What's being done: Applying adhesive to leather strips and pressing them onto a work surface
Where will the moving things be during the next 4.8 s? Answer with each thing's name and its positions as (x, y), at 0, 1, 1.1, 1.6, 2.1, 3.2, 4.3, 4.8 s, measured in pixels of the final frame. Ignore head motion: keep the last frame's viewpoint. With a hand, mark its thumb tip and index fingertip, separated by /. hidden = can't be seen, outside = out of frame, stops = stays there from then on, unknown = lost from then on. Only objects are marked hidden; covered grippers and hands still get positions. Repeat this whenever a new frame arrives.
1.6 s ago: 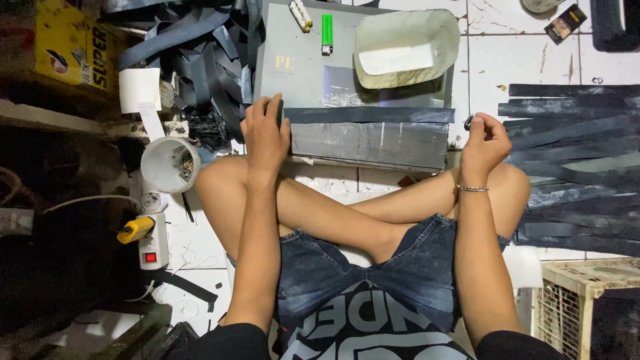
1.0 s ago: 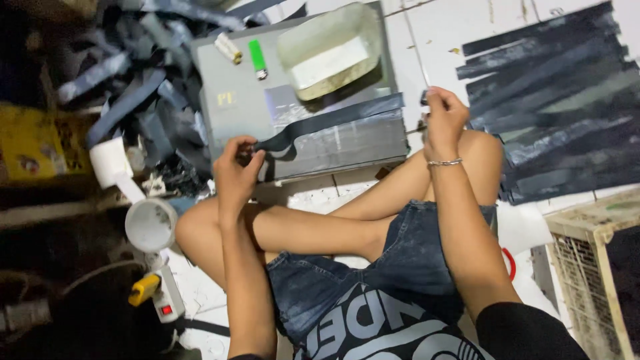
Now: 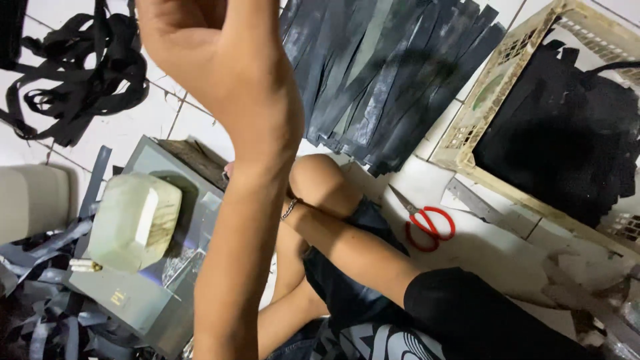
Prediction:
dark leather strip: (208, 183) (321, 51) (319, 50) hidden hidden hidden hidden hidden
dark leather strip: hidden hidden hidden hidden hidden (88, 303) (126, 318) (170, 249)
small glue applicator pad: (227, 174) (220, 173) (221, 174) (213, 183) (201, 251) (198, 215) (197, 214) (208, 240)
right hand: (254, 223)/(251, 208) (223, 170)/(221, 167) (225, 171)/(221, 168) (217, 178)/(213, 177) (202, 244)/(197, 244) (201, 214)/(199, 212) (202, 214)/(197, 209) (209, 236)/(202, 234)

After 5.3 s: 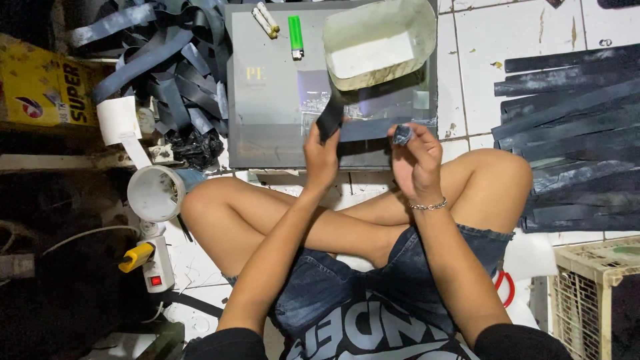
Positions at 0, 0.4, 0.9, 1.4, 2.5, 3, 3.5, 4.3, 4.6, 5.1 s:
dark leather strip: (345, 128) (343, 114) (360, 111) (362, 114) (359, 115) (347, 123) (342, 124) stops
small glue applicator pad: (402, 134) (418, 115) (464, 106) (437, 108) (470, 102) (374, 58) (366, 61) (370, 81) (366, 123) (375, 123)
left hand: (335, 127)/(339, 119) (287, 100)/(296, 103) (289, 101)/(291, 101) (303, 114)/(303, 105) (351, 129)/(355, 120) (338, 130)/(342, 117) (340, 132)/(339, 117) (338, 130)/(340, 121) (337, 135)/(339, 128) (336, 131)/(337, 130)
right hand: (411, 135)/(406, 128) (428, 113)/(424, 110) (471, 105)/(467, 102) (450, 106)/(445, 101) (480, 104)/(477, 97) (381, 59)/(379, 52) (377, 51)/(373, 53) (370, 75)/(369, 76) (369, 121)/(365, 118) (384, 124)/(380, 121)

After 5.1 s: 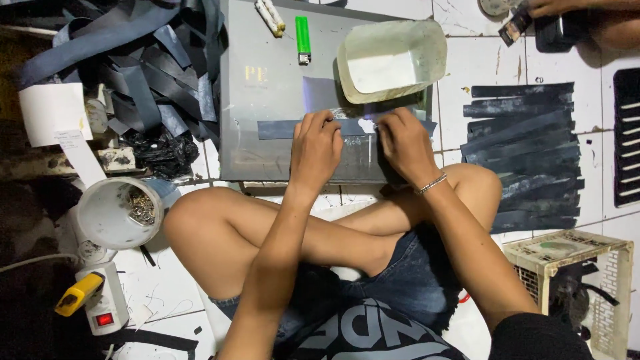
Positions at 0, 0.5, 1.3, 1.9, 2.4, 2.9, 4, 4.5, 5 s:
small glue applicator pad: (374, 125) (372, 124) (379, 121) (431, 124) (431, 118) (450, 119) (446, 126) (438, 124) (377, 126)
right hand: (382, 127)/(381, 123) (384, 120)/(381, 117) (387, 118)/(386, 115) (435, 117)/(435, 115) (433, 113)/(433, 113) (450, 113)/(452, 112) (444, 122)/(446, 122) (440, 117)/(441, 117) (377, 126)/(378, 125)

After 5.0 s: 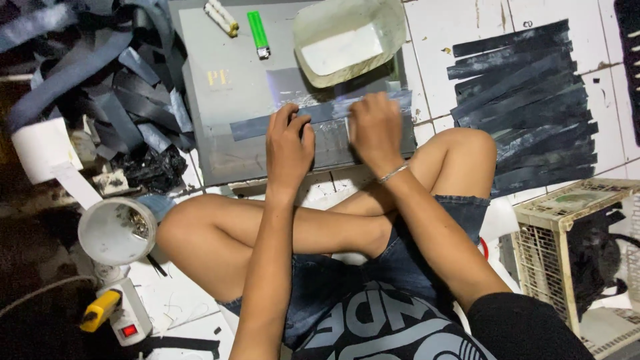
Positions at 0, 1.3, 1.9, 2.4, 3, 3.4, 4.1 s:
dark leather strip: (322, 113) (317, 118) (321, 117) (320, 115) (322, 113) (330, 110) (367, 99)
small glue applicator pad: (352, 113) (332, 111) (383, 102) (424, 96) (430, 94) (418, 99) (447, 84)
right hand: (353, 112)/(353, 112) (340, 102)/(338, 100) (362, 102)/(358, 101) (422, 94)/(422, 91) (436, 89)/(433, 84) (419, 93)/(420, 88) (447, 80)/(448, 74)

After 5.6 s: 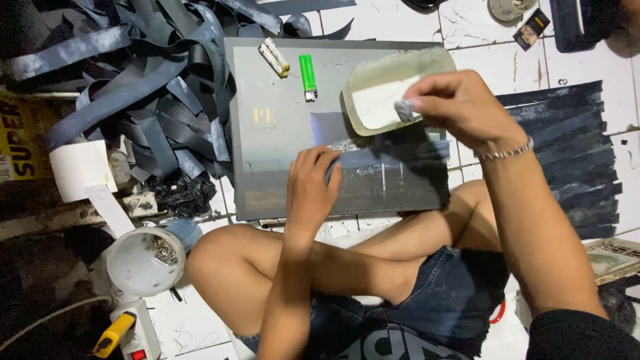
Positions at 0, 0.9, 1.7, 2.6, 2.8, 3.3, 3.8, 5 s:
small glue applicator pad: (405, 110) (425, 149) (386, 145) (387, 89) (380, 91) (386, 116) (354, 161) (405, 151)
right hand: (409, 107)/(403, 100) (426, 151)/(423, 149) (394, 143)/(391, 141) (400, 78)/(398, 75) (392, 80)/(391, 81) (388, 111)/(385, 111) (358, 158)/(358, 156) (409, 149)/(407, 149)

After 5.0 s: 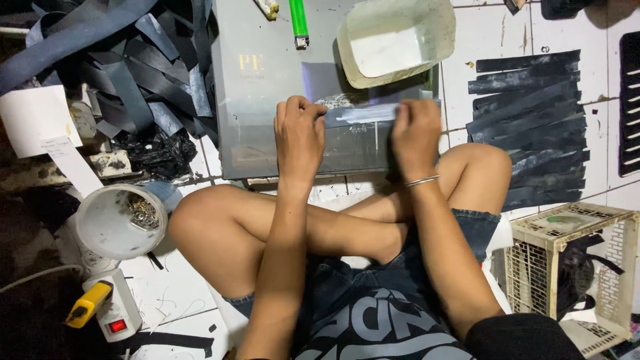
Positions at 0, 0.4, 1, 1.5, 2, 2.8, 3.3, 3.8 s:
small glue applicator pad: (398, 111) (348, 116) hidden hidden (346, 112) (444, 101) stops
right hand: (402, 109)/(401, 108) (356, 114)/(354, 114) (359, 103)/(356, 107) (371, 102)/(367, 104) (354, 110)/(354, 109) (445, 96)/(446, 96) (410, 104)/(409, 104) (447, 99)/(449, 98)

